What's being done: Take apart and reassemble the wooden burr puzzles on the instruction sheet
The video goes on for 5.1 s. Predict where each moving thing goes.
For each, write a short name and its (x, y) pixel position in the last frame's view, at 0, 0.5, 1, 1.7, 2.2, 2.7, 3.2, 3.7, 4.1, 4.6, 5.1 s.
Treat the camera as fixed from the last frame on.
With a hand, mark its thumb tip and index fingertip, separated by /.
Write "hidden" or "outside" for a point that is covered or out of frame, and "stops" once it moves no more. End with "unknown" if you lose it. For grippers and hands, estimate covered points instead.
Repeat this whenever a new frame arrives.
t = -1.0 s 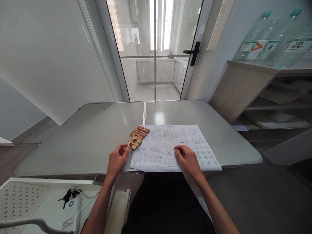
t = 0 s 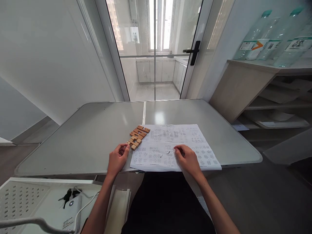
notched wooden puzzle piece: (143, 129) (143, 129) (143, 129) (143, 129) (143, 129) (149, 126) (154, 127) (169, 140) (170, 143) stops
notched wooden puzzle piece: (140, 133) (140, 133) (140, 133) (140, 133) (140, 133) (146, 129) (152, 134) (158, 139) (164, 144) stops
slotted wooden puzzle piece: (136, 136) (136, 136) (136, 136) (136, 136) hidden hidden hidden hidden (158, 147) (156, 147) (155, 146)
left hand: (130, 146)/(130, 147) (130, 146)/(130, 147) (130, 146)/(129, 147) (129, 145)/(129, 145) (144, 137)/(137, 130) (150, 134)/(144, 125) (162, 135)/(157, 126) (172, 155)/(172, 141) (165, 153)/(163, 140) (156, 151)/(157, 143) (154, 150)/(153, 144)
right hand: (177, 150)/(174, 150) (177, 150)/(174, 150) (177, 149)/(174, 150) (177, 149)/(174, 150) (177, 149)/(174, 150) (178, 149)/(174, 149) (177, 149)/(174, 149) (177, 149)/(174, 149) (177, 149)/(174, 149) (176, 149)/(174, 149) (168, 150)/(168, 134)

